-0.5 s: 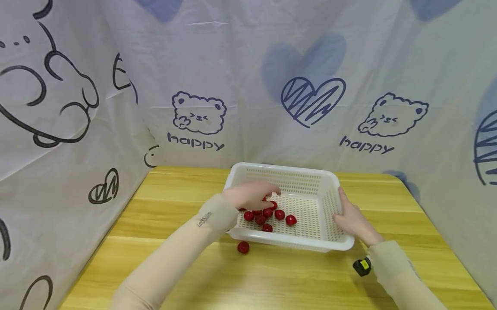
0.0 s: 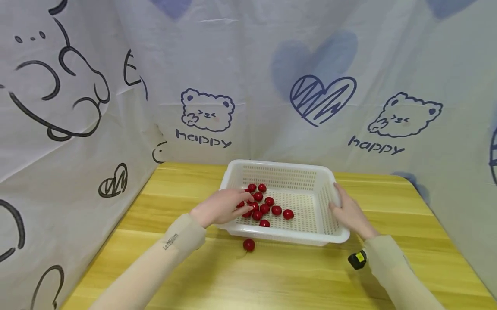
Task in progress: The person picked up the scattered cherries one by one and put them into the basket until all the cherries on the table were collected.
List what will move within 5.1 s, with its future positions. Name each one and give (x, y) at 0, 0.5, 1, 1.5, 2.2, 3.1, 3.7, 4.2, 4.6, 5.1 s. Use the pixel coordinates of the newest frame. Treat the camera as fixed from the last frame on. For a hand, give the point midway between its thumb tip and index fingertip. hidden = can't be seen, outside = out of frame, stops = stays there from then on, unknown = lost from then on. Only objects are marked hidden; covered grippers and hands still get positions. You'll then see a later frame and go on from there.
white plastic basket: (281, 203) (275, 200) stops
red cherry with stem: (248, 245) (248, 245) (248, 245) (248, 245) (248, 245) hidden hidden (256, 264) (259, 257) (266, 234)
left hand: (251, 203) (237, 213) (235, 215) (228, 215) (224, 217) stops
right hand: (326, 189) (322, 182) (305, 193) (258, 238) (239, 254) (238, 255) (248, 262) (249, 262) (250, 255) (256, 233)

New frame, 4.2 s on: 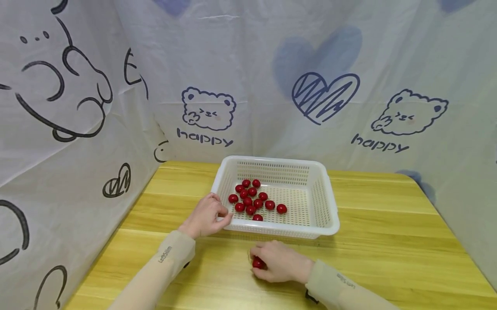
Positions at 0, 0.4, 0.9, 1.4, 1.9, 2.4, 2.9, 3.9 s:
red cherry with stem: (259, 263) (261, 256) (268, 233) (281, 194) (287, 167) (281, 167) (279, 182) (276, 198)
right hand: (251, 261) (252, 254) (258, 232) (270, 193) (277, 166) (273, 167) (271, 181) (270, 189)

